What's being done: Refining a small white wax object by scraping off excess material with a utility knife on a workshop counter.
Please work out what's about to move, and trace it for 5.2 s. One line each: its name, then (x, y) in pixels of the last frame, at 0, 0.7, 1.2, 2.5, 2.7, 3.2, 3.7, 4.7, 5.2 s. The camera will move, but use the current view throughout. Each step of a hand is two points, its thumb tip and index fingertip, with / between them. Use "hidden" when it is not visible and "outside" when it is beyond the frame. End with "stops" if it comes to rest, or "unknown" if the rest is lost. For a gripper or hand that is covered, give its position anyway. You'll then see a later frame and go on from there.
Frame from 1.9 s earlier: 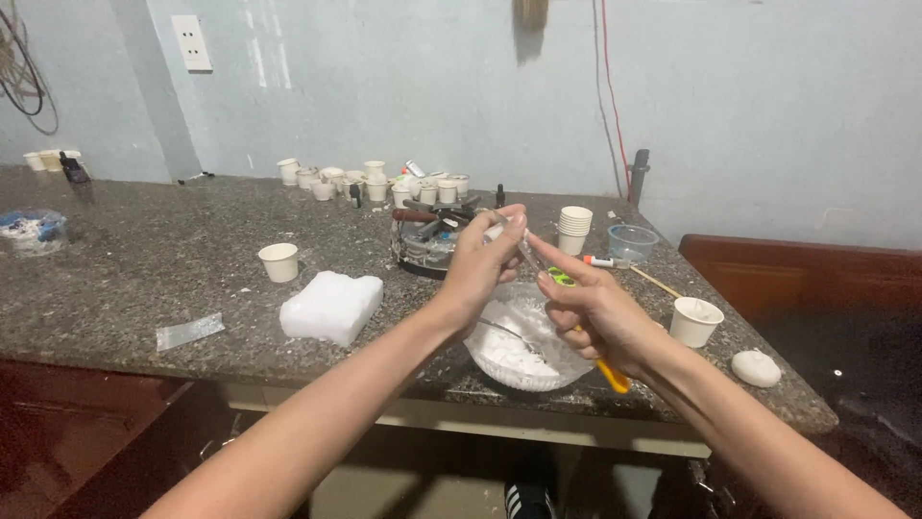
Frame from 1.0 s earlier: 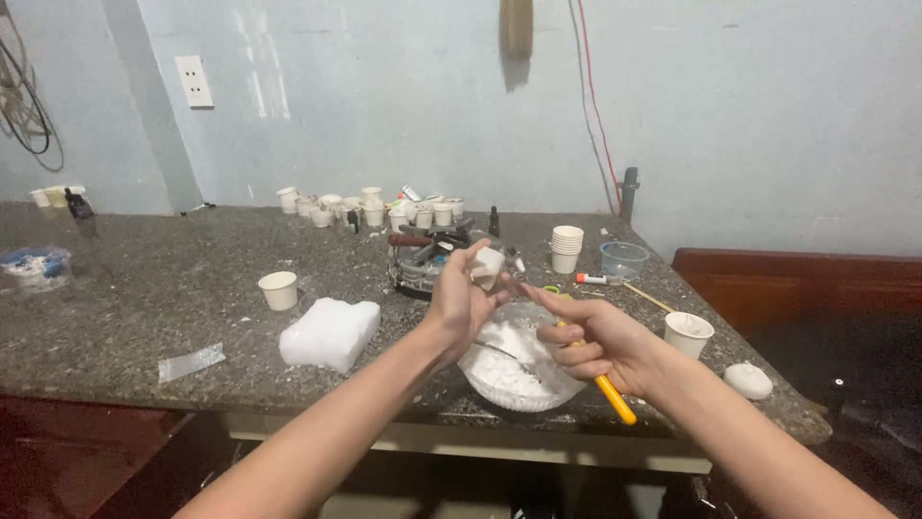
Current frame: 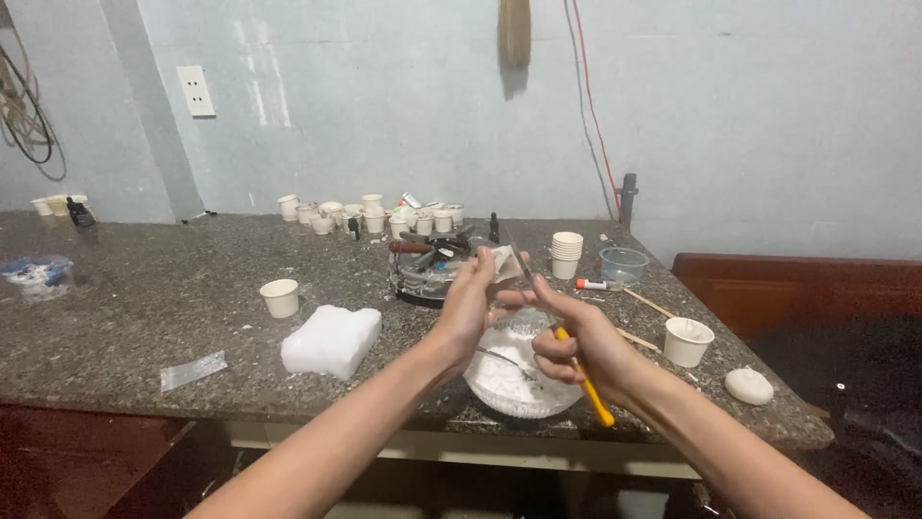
left hand: (486, 249)/(511, 265) (476, 244)/(481, 259) (481, 238)/(502, 256) (499, 244)/(513, 251) (503, 246)/(508, 249) (497, 242)/(515, 251) (507, 242)/(518, 252) (490, 256)/(504, 250) (491, 255)/(508, 252)
right hand: (536, 275)/(502, 304) (531, 269)/(505, 270) (532, 271)/(508, 262) (533, 275)/(520, 246) (534, 277)/(521, 246) (536, 281)/(521, 251) (539, 274)/(525, 253) (527, 292)/(517, 261) (535, 281)/(526, 254)

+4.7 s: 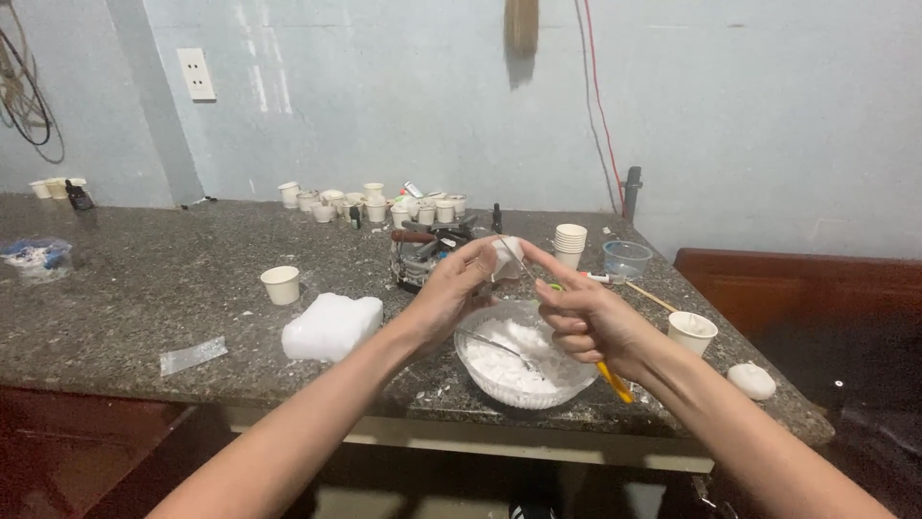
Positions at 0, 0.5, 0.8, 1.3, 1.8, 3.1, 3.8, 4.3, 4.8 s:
small white wax piece: (507, 258) (511, 259) (504, 269) (511, 266) (494, 254) (499, 267) (527, 276) (495, 257) (473, 247)
yellow-handled knife: (565, 320) (570, 314) (568, 319) (561, 313) (556, 320) (559, 316) (576, 286) (556, 288) (527, 258)
left hand: (496, 247)/(509, 241) (498, 245)/(514, 243) (493, 251)/(512, 252) (499, 256)/(511, 250) (478, 233)/(500, 241) (500, 252)/(492, 253) (535, 272)/(536, 256) (502, 273)/(494, 236) (477, 267)/(468, 236)
right hand: (534, 283)/(524, 252) (543, 272)/(533, 245) (539, 278)/(524, 259) (539, 272)/(525, 253) (530, 285)/(518, 254) (515, 285)/(519, 263) (539, 268)/(539, 269) (528, 239)/(509, 258) (510, 225)/(488, 241)

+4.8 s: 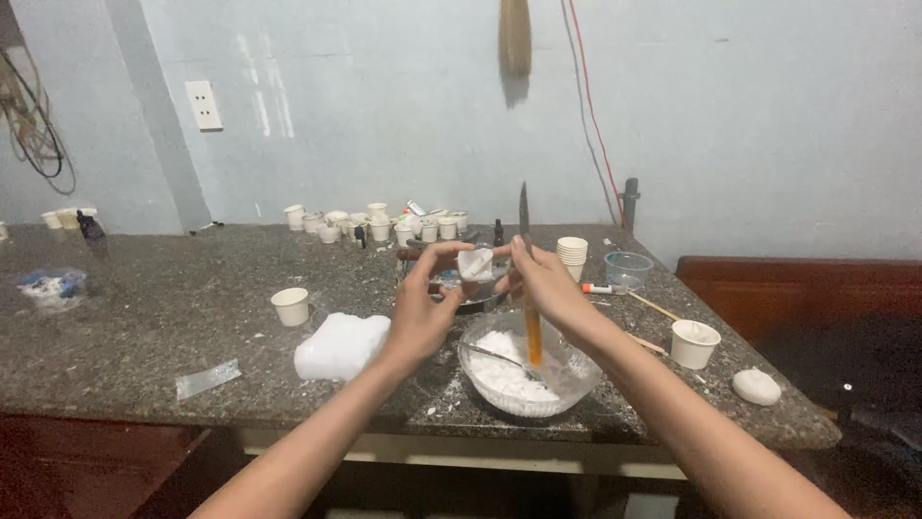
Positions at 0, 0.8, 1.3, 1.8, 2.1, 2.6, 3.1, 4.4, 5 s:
small white wax piece: (475, 265) (483, 247) (491, 218) (495, 257) (471, 272) (468, 287) (483, 307) (467, 295) (471, 292)
yellow-handled knife: (529, 274) (534, 257) (587, 228) (592, 280) (580, 308) (545, 328) (559, 332) (520, 343) (527, 347)
left hand: (480, 284)/(470, 254) (492, 271)/(481, 234) (506, 240)/(483, 209) (510, 281)/(487, 245) (493, 292)/(468, 263) (485, 292)/(466, 283) (495, 316)/(474, 297) (486, 305)/(464, 273) (490, 301)/(464, 266)
right hand: (511, 243)/(490, 258) (534, 211)/(497, 228) (595, 177)/(549, 192) (596, 214)/(544, 250) (552, 255)/(534, 287) (539, 260)/(520, 290) (524, 293)/(520, 329) (488, 309)/(488, 285) (497, 311)/(496, 283)

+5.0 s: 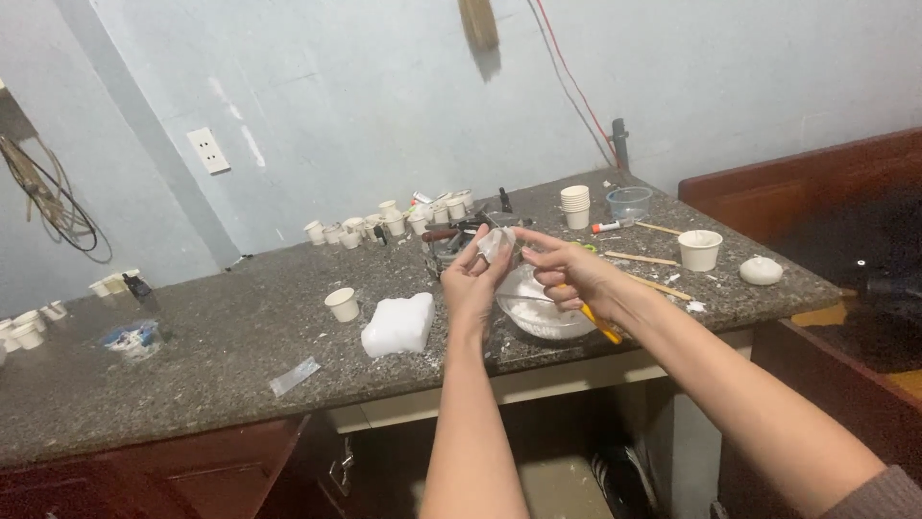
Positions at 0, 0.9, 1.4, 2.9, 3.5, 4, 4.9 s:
left hand: (514, 248)/(484, 226) (518, 252)/(489, 229) (526, 256)/(497, 231) (492, 238)/(487, 229) stops

